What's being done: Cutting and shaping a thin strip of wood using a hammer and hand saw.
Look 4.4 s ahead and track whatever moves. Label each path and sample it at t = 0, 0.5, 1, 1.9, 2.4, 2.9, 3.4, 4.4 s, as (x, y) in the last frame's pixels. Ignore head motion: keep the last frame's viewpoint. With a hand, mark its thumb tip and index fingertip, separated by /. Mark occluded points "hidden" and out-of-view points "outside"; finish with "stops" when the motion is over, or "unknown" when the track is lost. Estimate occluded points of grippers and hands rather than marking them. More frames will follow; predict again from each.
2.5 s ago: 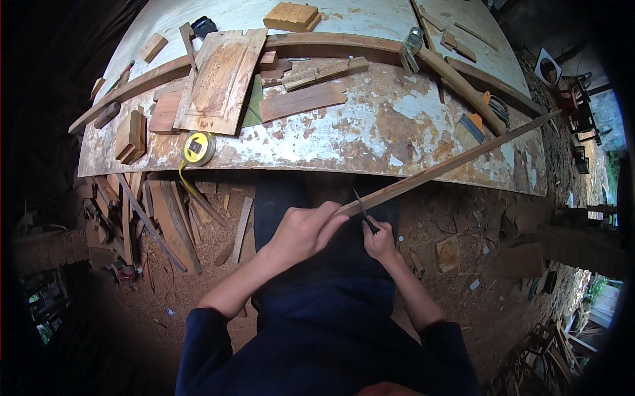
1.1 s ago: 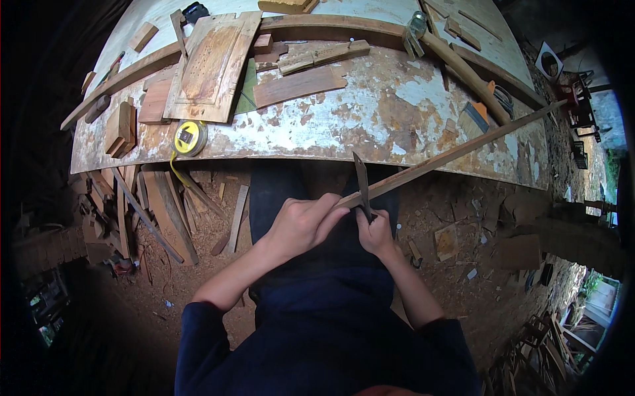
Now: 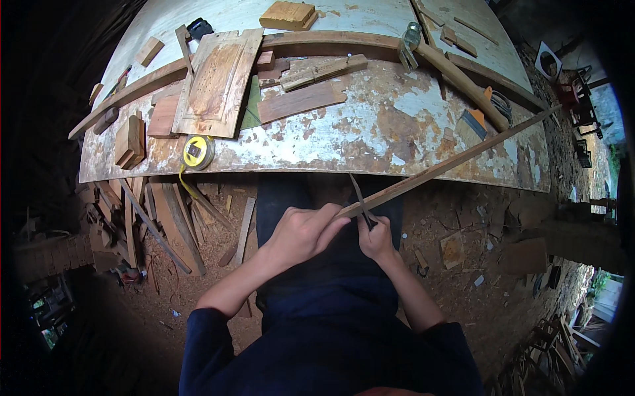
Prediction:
black-handled hand saw: (362, 205) (356, 202) (362, 208) (383, 210) (388, 206) (382, 209) (369, 214) (372, 207)
left hand: (342, 220)/(339, 211) (345, 225)/(334, 220) (345, 224)/(333, 221) (350, 223)/(336, 219) (352, 222)/(337, 219) (348, 221)/(334, 216) stops
right hand: (357, 220)/(356, 211) (358, 225)/(356, 215) (360, 223)/(358, 213) (364, 214)/(361, 216) (365, 213)/(364, 219) (362, 214)/(360, 220) (358, 224)/(353, 215) (355, 215)/(357, 224)

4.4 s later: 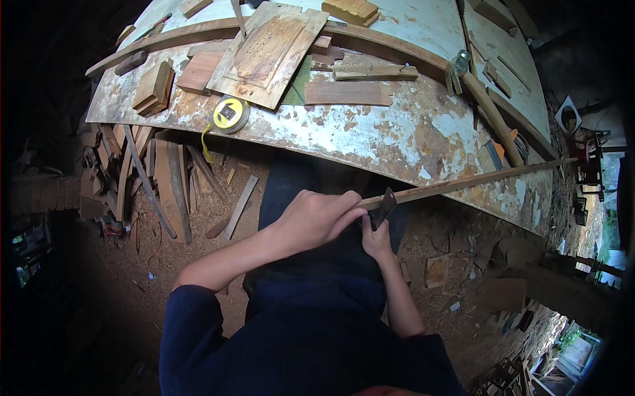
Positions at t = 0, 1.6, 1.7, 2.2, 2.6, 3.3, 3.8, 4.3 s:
long thin wood strip: (458, 184) (451, 192) (454, 186) (450, 165) (455, 162) stops
black-handled hand saw: (383, 209) (454, 228) (457, 217) (501, 166) (498, 126) stops
raised wooden panel: (268, 54) (268, 54) (268, 54) (268, 54) (268, 54) (268, 54) (278, 49) (173, 39)
left hand: (356, 212)/(350, 209) (341, 200)/(336, 202) (338, 188)/(336, 192) (296, 155)/(280, 121) (303, 184)/(287, 148) (275, 101)/(253, 78) (312, 85)/(260, 34) (191, 54)/(165, 49)
right hand: (365, 212)/(363, 222) (411, 241)/(401, 252) (417, 240)/(407, 245) (499, 190)/(511, 182) (492, 159)/(503, 153) (484, 165)/(497, 154) (434, 147)/(456, 122) (389, 170)/(412, 143)

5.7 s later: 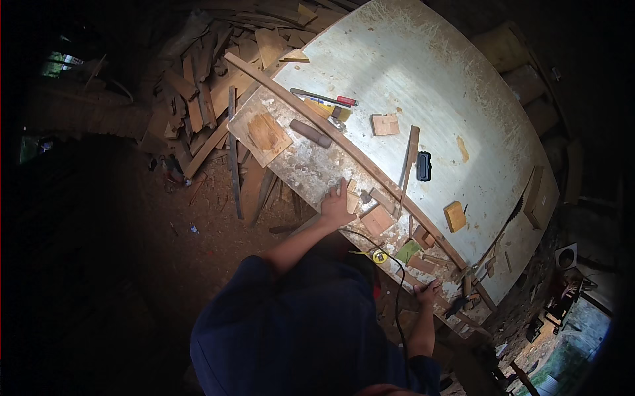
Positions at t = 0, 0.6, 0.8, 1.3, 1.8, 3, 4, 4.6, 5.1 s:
tan grooved wood block: (345, 198) (298, 155) stops
reddish wood block: (377, 220) (377, 220) (377, 220) (377, 220) (368, 220) (273, 105) (274, 105) (280, 115) (279, 108)
left hand: (355, 216)/(340, 178) (305, 163)/(284, 135) (273, 147)/(249, 150) (340, 186)/(339, 168) (358, 228)/(378, 208) (275, 141)/(236, 130) (287, 111)/(258, 92) (285, 127)/(267, 116) (277, 122)/(246, 112)

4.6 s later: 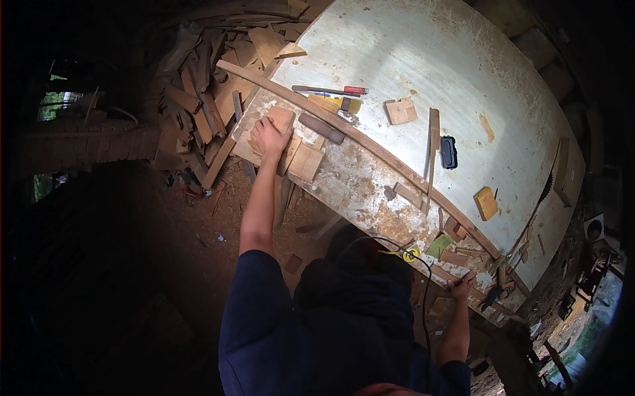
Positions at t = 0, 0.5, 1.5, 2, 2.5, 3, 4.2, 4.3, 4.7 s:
short flat wood slat: (410, 196) (410, 196) (410, 196) (412, 200) (348, 191) (336, 191) (327, 193) stops
tapered wooden stick: (432, 156) (432, 156) (432, 156) (432, 156) (432, 156) (432, 158) (356, 205) stops
left hand: (288, 130)/(267, 121) (279, 126)/(244, 121) (315, 179)/(290, 154) (390, 199)/(401, 189) (331, 190)/(341, 174) (336, 198)/(342, 186) (347, 205)/(348, 186) (351, 206)/(352, 188) (384, 210)/(391, 194)
right hand: (447, 281)/(473, 268) (447, 282)/(473, 269) (446, 280)/(473, 267) (443, 278)/(470, 266) (444, 278)/(470, 267) (418, 202)/(414, 206) (436, 262)/(447, 255) (438, 270)/(449, 261) (446, 268)/(456, 258)

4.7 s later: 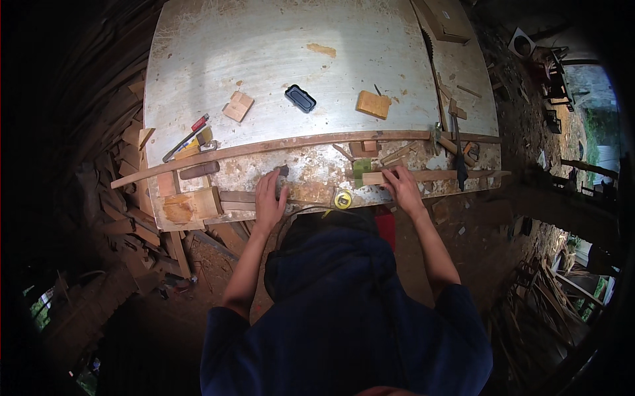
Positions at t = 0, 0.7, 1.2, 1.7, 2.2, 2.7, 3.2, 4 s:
long thin wood strip: (437, 175) (371, 181) (245, 204) (247, 182) stops
pale square wood block: (238, 106) (238, 106) (238, 106) (238, 106) (238, 106) (237, 109) (240, 116) (234, 167)
left hand: (284, 187)/(278, 171) (274, 179)/(296, 201) (135, 220)/(152, 221) (212, 188)/(219, 188) (243, 188)/(222, 178) (250, 213)/(227, 208) (253, 245)/(233, 244) (246, 238)/(233, 232)
right hand: (385, 186)/(385, 171) (367, 191)/(372, 161) (388, 184)/(388, 174) (277, 186)/(278, 174) (272, 172)/(268, 152) (244, 127)/(249, 92) (247, 128)/(242, 99) (241, 177)/(237, 160)

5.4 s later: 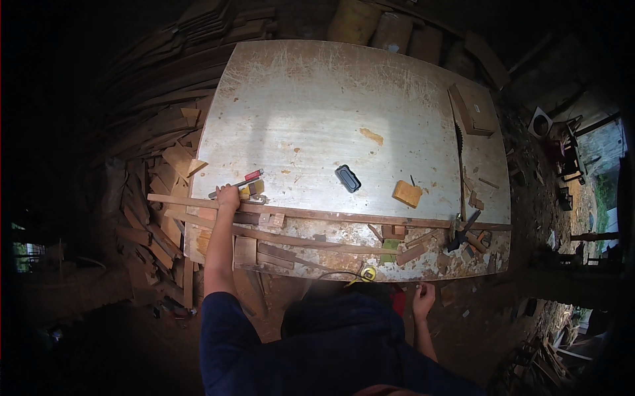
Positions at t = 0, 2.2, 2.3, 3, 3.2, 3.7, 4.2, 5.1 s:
bunch of paintbrush, file and red-ended tool: (242, 187) (247, 187) (247, 188) (250, 181) (271, 180) (310, 194) stops
left hand: (234, 197)/(235, 193) (245, 196)/(245, 185) (246, 196)/(245, 185) (257, 180)/(252, 173) (278, 180)/(279, 173) (323, 202)/(320, 194) (237, 191)/(237, 184) (257, 201)/(245, 200)
right hand: (420, 287)/(421, 284) (411, 325)/(411, 325) (411, 324)/(412, 324) (411, 315)/(410, 315) (407, 313)/(407, 314) (404, 311)/(404, 311) (407, 307)/(406, 307) (402, 304)/(402, 304)

